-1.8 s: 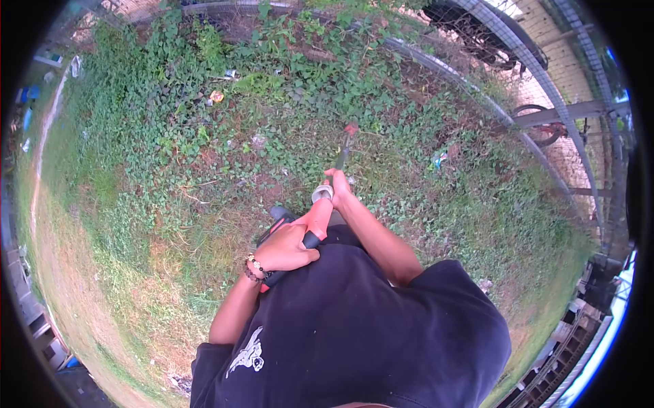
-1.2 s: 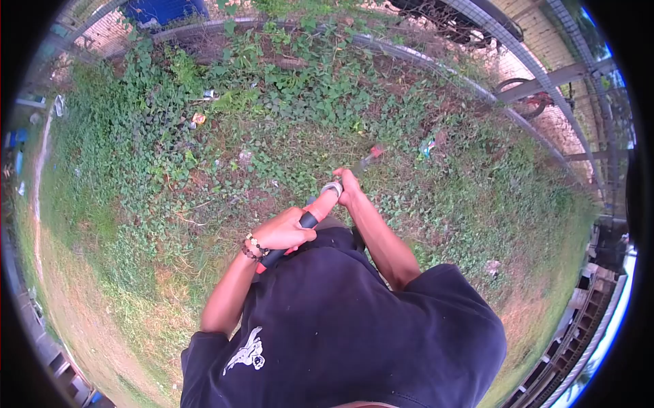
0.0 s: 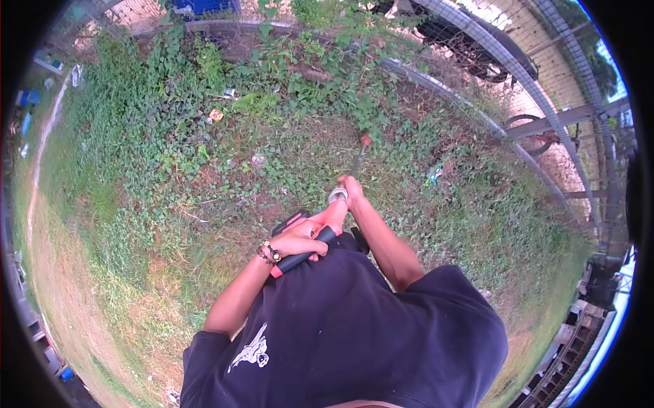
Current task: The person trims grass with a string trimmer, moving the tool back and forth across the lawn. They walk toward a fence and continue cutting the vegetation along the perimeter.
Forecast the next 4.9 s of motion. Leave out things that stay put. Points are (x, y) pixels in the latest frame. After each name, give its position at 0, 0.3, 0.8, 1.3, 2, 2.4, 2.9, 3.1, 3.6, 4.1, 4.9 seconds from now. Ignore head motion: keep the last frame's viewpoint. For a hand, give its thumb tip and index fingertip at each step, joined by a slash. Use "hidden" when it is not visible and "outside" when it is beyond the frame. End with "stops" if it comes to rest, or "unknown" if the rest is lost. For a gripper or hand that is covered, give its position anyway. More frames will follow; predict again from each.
orange and black cordless string trimmer: (337, 202) (344, 202) (299, 193) (275, 177) (302, 182) (345, 194) (366, 206) (356, 199) (312, 167) (288, 141) (237, 176)
left hand: (326, 252)/(339, 219) (321, 243)/(331, 232) (299, 244)/(300, 228) (301, 203)/(298, 208) (329, 209)/(327, 207) (370, 233)/(365, 233) (386, 249)/(380, 249) (373, 237)/(367, 235) (341, 194)/(336, 192) (317, 161)/(306, 165) (206, 235)/(204, 237)
right hand: (340, 178)/(342, 181) (351, 181)/(352, 184) (294, 166)/(298, 167) (265, 163)/(269, 163) (291, 163)/(296, 158) (334, 171)/(341, 168) (362, 182)/(368, 179) (351, 174)/(357, 171) (301, 147)/(305, 142) (275, 132)/(283, 126) (256, 155)/(260, 152)

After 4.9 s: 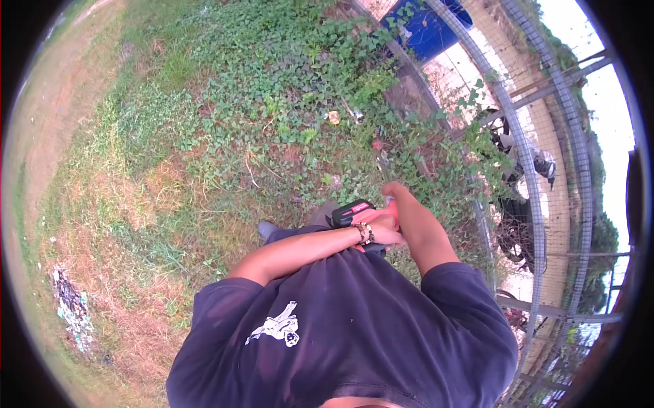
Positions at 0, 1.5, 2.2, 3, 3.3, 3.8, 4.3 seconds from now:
orange and black cordless string trimmer: (390, 206) (350, 79) (348, 119) (350, 108) (349, 86) (351, 67) (353, 88)
left hand: (404, 244)/(392, 241) (364, 76)/(358, 78) (344, 113)/(336, 112) (351, 113)/(346, 113) (354, 95)/(353, 96) (365, 74)/(358, 74) (358, 89)/(355, 92)
right hand: (382, 193)/(382, 193) (343, 84)/(345, 85) (351, 124)/(352, 128) (352, 104)/(356, 110) (347, 82)/(351, 89) (345, 63)/(348, 69) (350, 84)/(353, 90)

